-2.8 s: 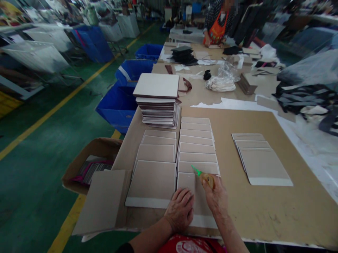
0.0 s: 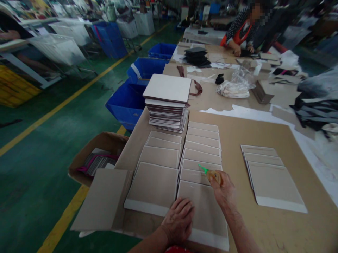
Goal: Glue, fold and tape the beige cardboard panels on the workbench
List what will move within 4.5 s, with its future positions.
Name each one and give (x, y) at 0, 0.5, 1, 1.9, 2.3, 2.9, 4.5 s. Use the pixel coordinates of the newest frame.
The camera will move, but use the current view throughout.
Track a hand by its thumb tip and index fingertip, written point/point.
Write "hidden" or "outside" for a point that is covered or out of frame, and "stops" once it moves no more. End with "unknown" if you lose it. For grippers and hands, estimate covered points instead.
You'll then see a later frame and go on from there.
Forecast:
amber glue bottle with green nozzle: (213, 176) (202, 173) (203, 169) (206, 161) (208, 161) (232, 161) (217, 152)
right hand: (212, 177)/(214, 173) (201, 174)/(203, 170) unknown

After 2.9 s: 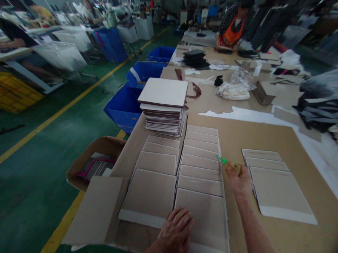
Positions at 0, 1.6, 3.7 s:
amber glue bottle with green nozzle: (232, 168) (216, 158) (229, 146)
left hand: (188, 235)/(195, 221) (191, 234)/(195, 222) (191, 225)/(194, 221)
right hand: (230, 168)/(233, 167) (214, 156)/(217, 156) (227, 144)/(231, 147)

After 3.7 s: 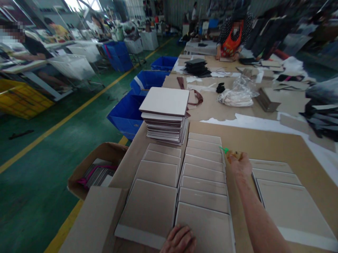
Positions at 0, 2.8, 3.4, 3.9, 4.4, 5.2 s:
amber glue bottle with green nozzle: (233, 156) (202, 139) (250, 188) (194, 232) (181, 220) (160, 212)
right hand: (231, 154)/(235, 157) (201, 139)/(203, 139) (249, 185)/(251, 187) (190, 234)/(199, 228) (176, 221)/(186, 215) (157, 214)/(164, 207)

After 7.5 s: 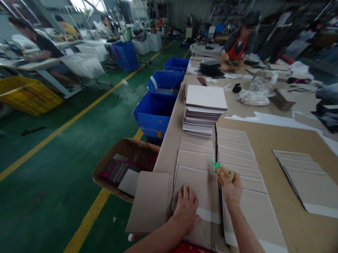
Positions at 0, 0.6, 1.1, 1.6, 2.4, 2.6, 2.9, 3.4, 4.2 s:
amber glue bottle with green nozzle: (224, 174) (215, 166) (196, 162) (201, 159) (209, 155) (201, 151) (195, 150) (222, 149) (199, 142)
right hand: (223, 171)/(227, 172) (214, 166)/(216, 167) (195, 162)/(196, 162) unknown

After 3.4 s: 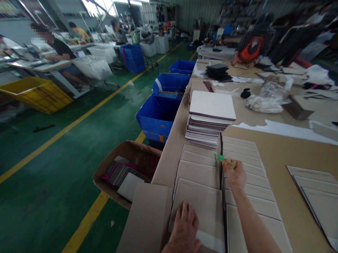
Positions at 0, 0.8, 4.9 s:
amber glue bottle with green nozzle: (229, 163) (202, 153) outside
right hand: (227, 163)/(230, 164) (201, 154)/(203, 155) outside

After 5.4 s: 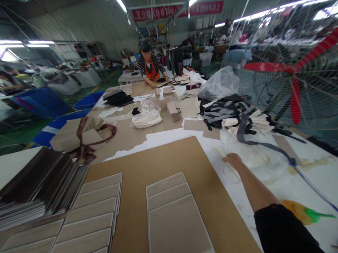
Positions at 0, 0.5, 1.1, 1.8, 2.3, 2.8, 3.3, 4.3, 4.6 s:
bunch of white tape strips: (228, 163) (203, 207) outside outside outside outside outside (148, 244) (149, 243)
single white tape strip: hidden hidden hidden outside outside (170, 245) (172, 224) (175, 209) (174, 209)
right hand: (223, 151)/(226, 152) (200, 200)/(201, 205) (170, 251)/outside (188, 242)/(194, 242) outside (194, 236)/(198, 245) (193, 213)/(197, 215) (193, 200)/(196, 203) (192, 199)/(195, 204)

